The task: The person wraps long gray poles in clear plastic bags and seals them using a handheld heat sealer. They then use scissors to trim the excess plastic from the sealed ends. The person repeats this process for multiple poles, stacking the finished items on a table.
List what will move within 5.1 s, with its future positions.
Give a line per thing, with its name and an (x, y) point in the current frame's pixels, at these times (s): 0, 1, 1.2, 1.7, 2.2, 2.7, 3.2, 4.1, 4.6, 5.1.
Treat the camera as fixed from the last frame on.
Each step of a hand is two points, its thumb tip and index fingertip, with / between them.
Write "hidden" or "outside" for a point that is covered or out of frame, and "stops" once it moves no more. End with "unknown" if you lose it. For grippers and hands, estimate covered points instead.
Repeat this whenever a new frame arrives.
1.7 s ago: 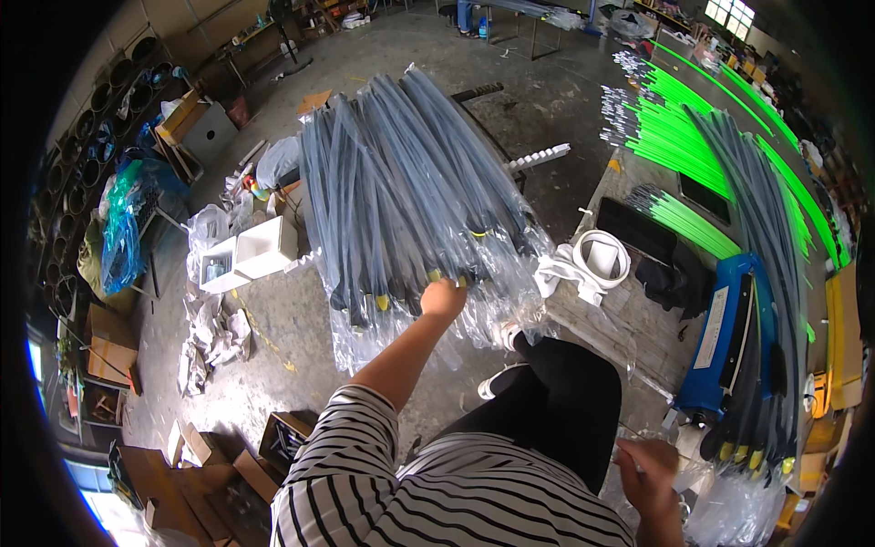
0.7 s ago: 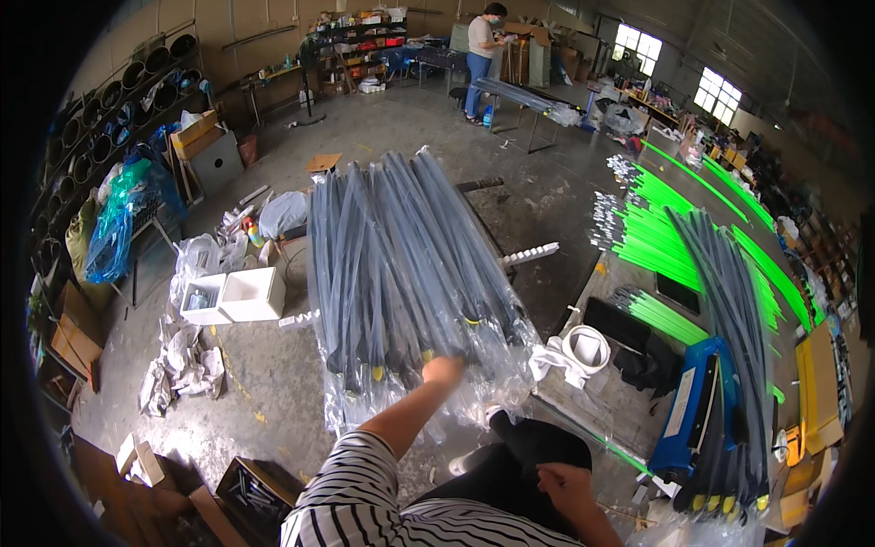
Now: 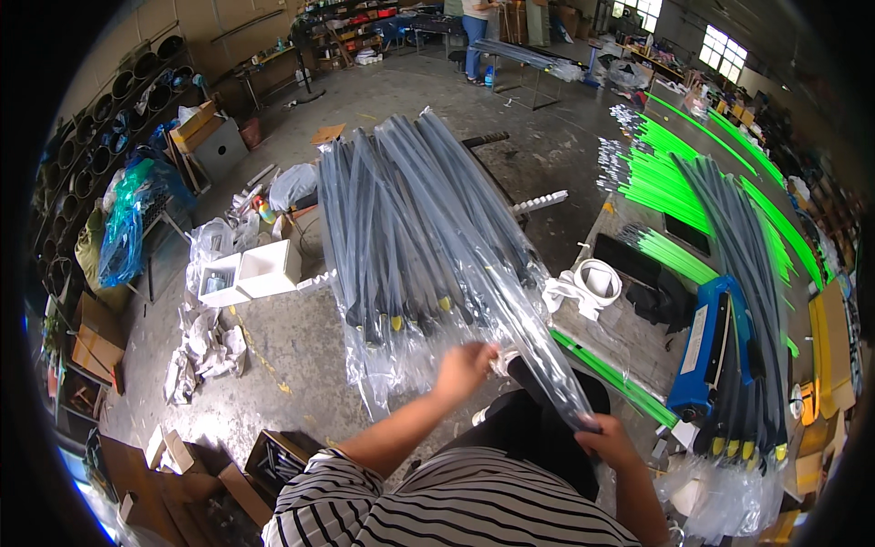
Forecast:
long gray pole in clear plastic bag: (489, 273) (472, 270) (461, 275) (489, 306) (521, 353) (523, 374) (524, 364) (527, 339) (513, 338) (567, 373)
left hand: (498, 349)/(491, 356) (478, 298)/(491, 309) (451, 258)/(468, 265) (471, 283)/(479, 296) (363, 250)/(377, 247) (332, 247)/(345, 244) (328, 247)/(343, 239) (331, 249)/(340, 226) (332, 247)/(374, 219) (533, 347)/(530, 334)
right hand: (578, 439)/(582, 438) (596, 493)/(595, 480) (598, 495)/(598, 484) (609, 488)/(608, 465) (673, 444)/(673, 430) (732, 446)/(701, 436) (706, 431)/(700, 436) (651, 438)/(637, 404) (655, 403)/(645, 397) (630, 403)/(632, 380)

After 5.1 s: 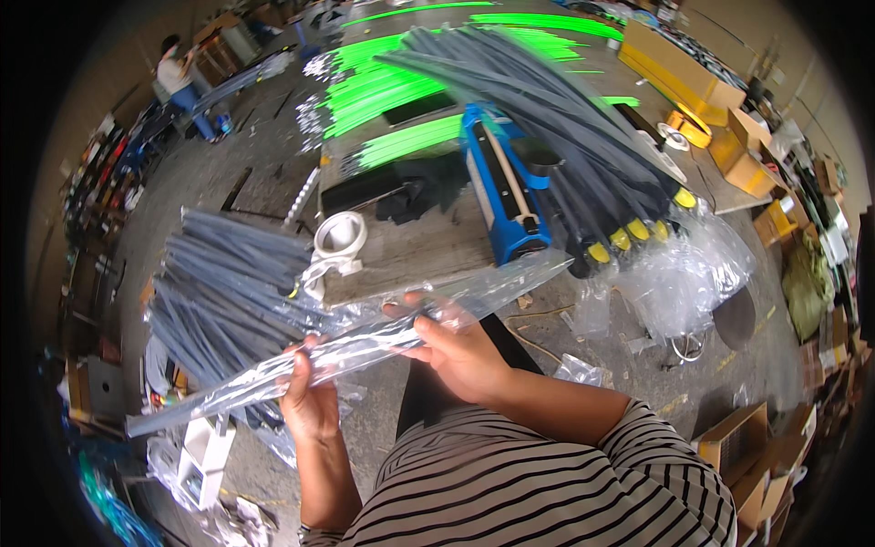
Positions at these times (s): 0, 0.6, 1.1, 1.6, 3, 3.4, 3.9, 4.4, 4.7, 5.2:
long gray pole in clear plastic bag: (339, 354) (311, 362) (318, 354) (314, 351) (319, 242) (318, 232) (322, 231) (327, 226) (326, 227) (293, 274)
left hand: (298, 359)/(296, 348) (249, 378)/(242, 366) (253, 371)/(246, 360) (250, 368)/(244, 357) (306, 236)/(303, 229) (313, 227)/(308, 221) (313, 223)/(309, 217) (311, 222)/(308, 218) (311, 221)/(308, 217) (258, 274)/(252, 266)
right hand: (420, 325)/(411, 300) (516, 300)/(511, 301) (513, 262)/(508, 263) (536, 247)/(522, 260) (587, 186)/(580, 161) (578, 199)/(554, 171) (573, 212)/(554, 195) (556, 225)/(545, 216) (558, 226)/(544, 217) (535, 244)/(527, 239)

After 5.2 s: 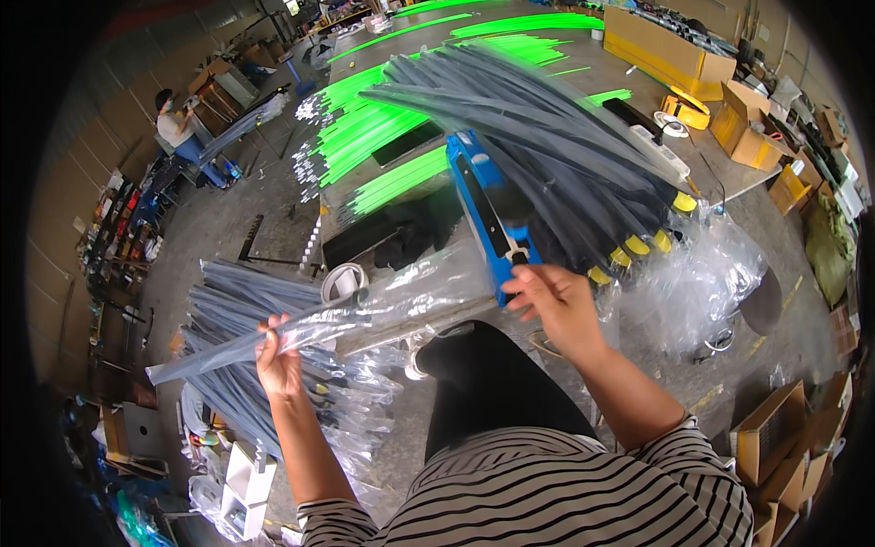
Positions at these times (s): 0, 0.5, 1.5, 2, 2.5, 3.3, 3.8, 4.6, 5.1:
long gray pole in clear plastic bag: (304, 330) (286, 382) (327, 287) (329, 287) (331, 287) (289, 368) (140, 400) (248, 218) (235, 255)
left hand: (271, 334)/(266, 326) (247, 386)/(241, 379) (316, 286)/(313, 281) unknown
right hand: (523, 280)/(517, 273) (479, 326)/(473, 323) (560, 227)/(532, 201) (556, 243)/(536, 234) (546, 256)/(533, 254) (495, 319)/(485, 314) (456, 344)/(455, 334) unknown

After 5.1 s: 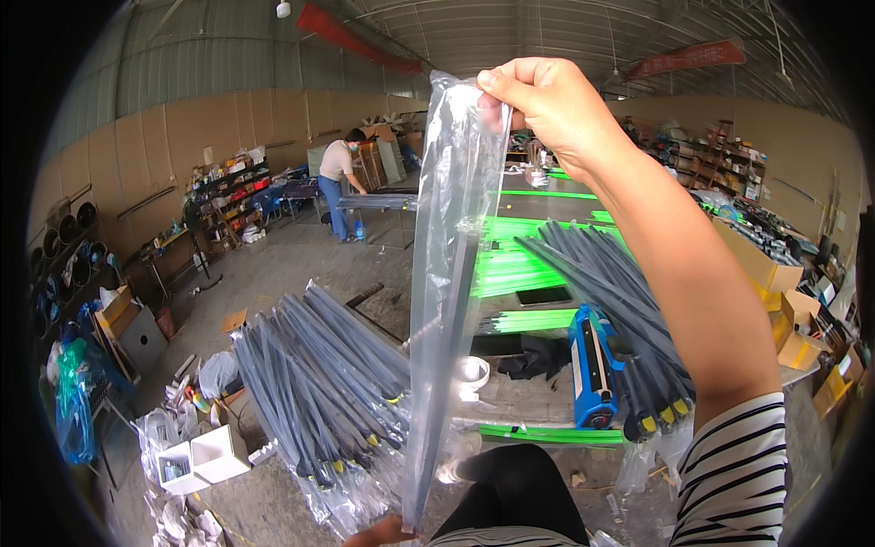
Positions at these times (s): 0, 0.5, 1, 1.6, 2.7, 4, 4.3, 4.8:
long gray pole in clear plastic bag: (444, 301) (459, 308) (497, 392) (360, 398) (448, 409) (481, 357) (479, 355) (486, 356)
left hand: (414, 531)/(413, 522) (433, 517)/(434, 512) (384, 533)/(382, 522) (329, 404)/(350, 399) (416, 404)/(420, 398) (488, 352)/(488, 351) stops
right hand: (478, 85)/(478, 99) (519, 146)/(499, 157) (540, 325)/(528, 324) (630, 354)/(613, 355) (612, 397)/(603, 399) (636, 377)/(625, 362) (634, 385)/(623, 370) (625, 395)/(618, 386)

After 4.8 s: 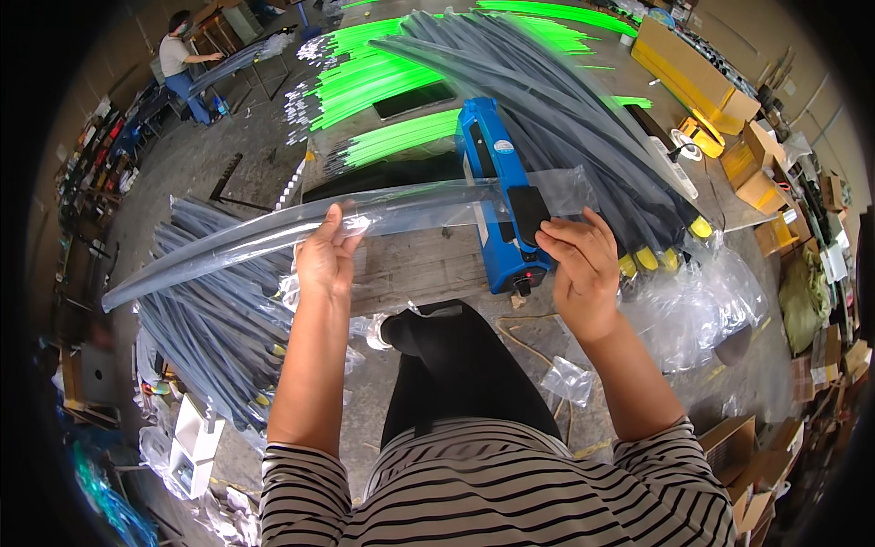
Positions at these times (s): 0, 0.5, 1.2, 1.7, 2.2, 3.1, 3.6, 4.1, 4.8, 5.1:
long gray pole in clear plastic bag: (335, 217) (344, 214) (288, 289) (234, 357) (381, 249) (407, 293) (365, 288) (360, 326) stops
blue heat sealer: (503, 196) (507, 199) (505, 213) stops
left hand: (336, 209)/(336, 205) (334, 208)/(333, 205) (248, 300)/(256, 286) (327, 386)/(325, 360) (390, 350)/(405, 336) (416, 408)/(427, 382) (419, 375)/(438, 376) (427, 422)/(430, 425) (451, 435)/(450, 435) (451, 444)/(450, 441)
right hand: (562, 248)/(548, 237) (558, 249)/(547, 236) (577, 306)/(577, 282) (437, 438)/(426, 384) (407, 328)/(417, 331) (510, 358)/(502, 358) (513, 334)/(512, 332) (450, 248)/(454, 246) (433, 262)/(436, 256) (433, 233)/(435, 231)

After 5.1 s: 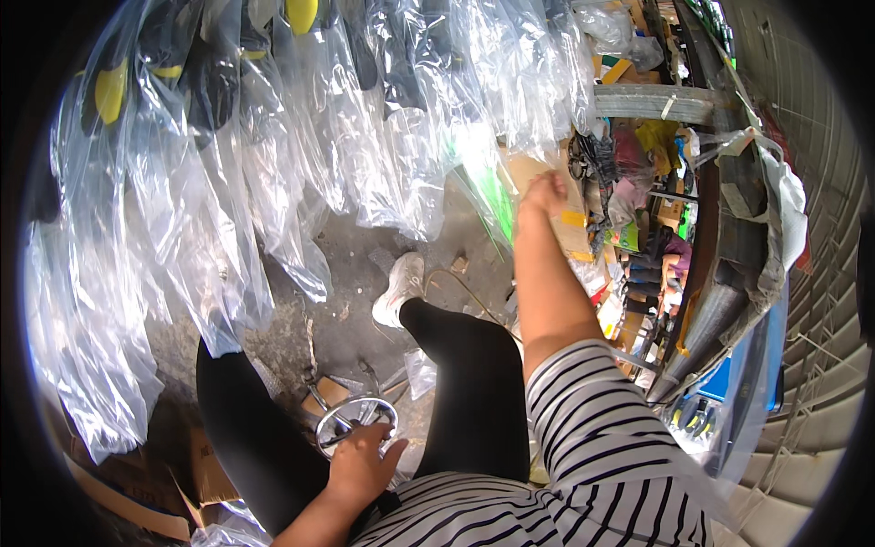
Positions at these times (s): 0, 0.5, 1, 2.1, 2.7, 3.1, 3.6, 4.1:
black-handled scissors: hidden hidden hidden (426, 375) (513, 463) (497, 416) (523, 414) (556, 411)
left hand: (400, 444)/(389, 431) (399, 447)/(390, 435) (398, 441)/(391, 429) (337, 408)/(326, 363) (433, 454)/(417, 453) (419, 424)/(404, 422) (446, 414)/(432, 409) (783, 470)/(729, 416)
right hand: (547, 170)/(548, 171) (589, 137)/(585, 141) (592, 140)/(581, 142) (467, 424)/(449, 399) (507, 488)/(497, 475) (496, 416)/(487, 435) (509, 407)/(498, 430) (556, 433)/(529, 432)

